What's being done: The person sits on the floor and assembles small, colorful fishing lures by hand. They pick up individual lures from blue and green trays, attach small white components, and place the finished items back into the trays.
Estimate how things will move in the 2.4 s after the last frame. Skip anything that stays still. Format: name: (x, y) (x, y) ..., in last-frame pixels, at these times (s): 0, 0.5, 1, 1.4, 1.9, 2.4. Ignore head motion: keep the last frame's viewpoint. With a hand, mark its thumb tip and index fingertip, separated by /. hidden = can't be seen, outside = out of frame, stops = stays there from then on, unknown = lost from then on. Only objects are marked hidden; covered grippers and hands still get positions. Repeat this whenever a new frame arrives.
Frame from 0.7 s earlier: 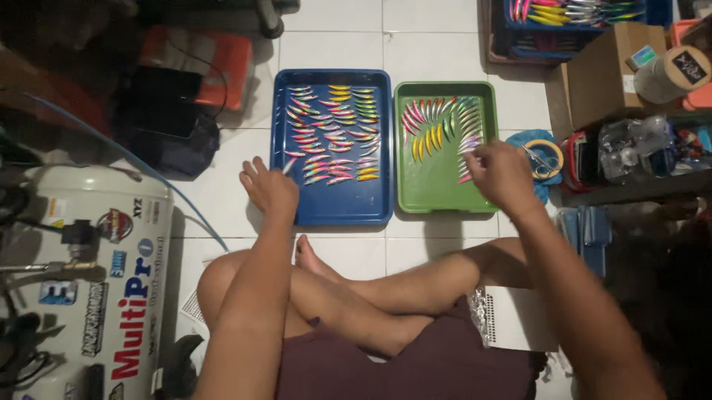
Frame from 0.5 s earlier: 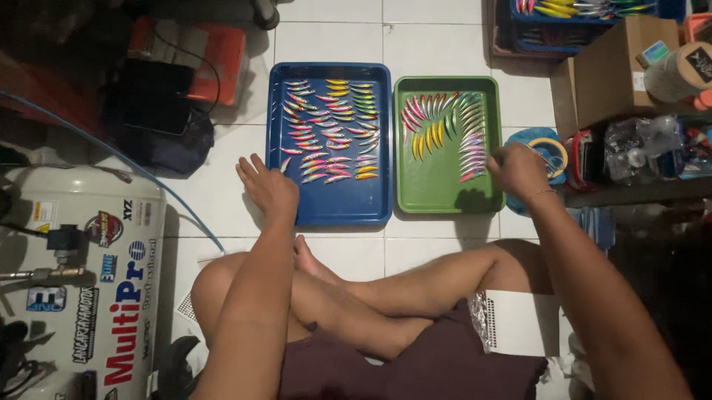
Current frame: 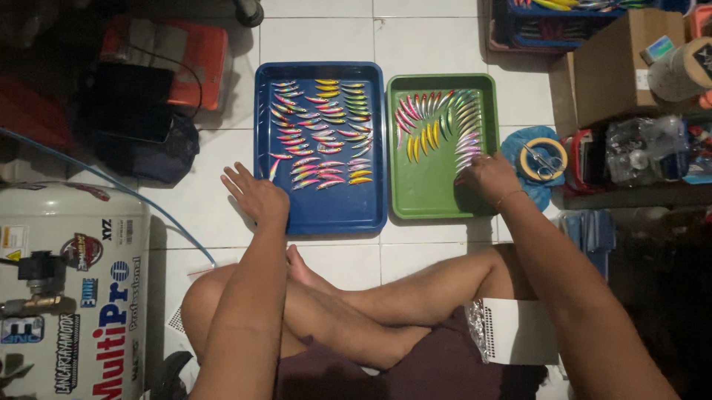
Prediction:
pink and orange fishing lure: hidden hidden (424, 240) (380, 284) (395, 301) (391, 306)
left hand: (266, 187)/(255, 185) (258, 150)/(256, 161) (412, 243)/(419, 253) (385, 291)/(389, 276) (398, 306)/(401, 287) (394, 301)/(397, 284)
right hand: (474, 174)/(470, 175) (465, 180)/(461, 184) (429, 265)/(427, 260) (427, 313)/(435, 298) (411, 309)/(430, 280) (404, 312)/(410, 307)

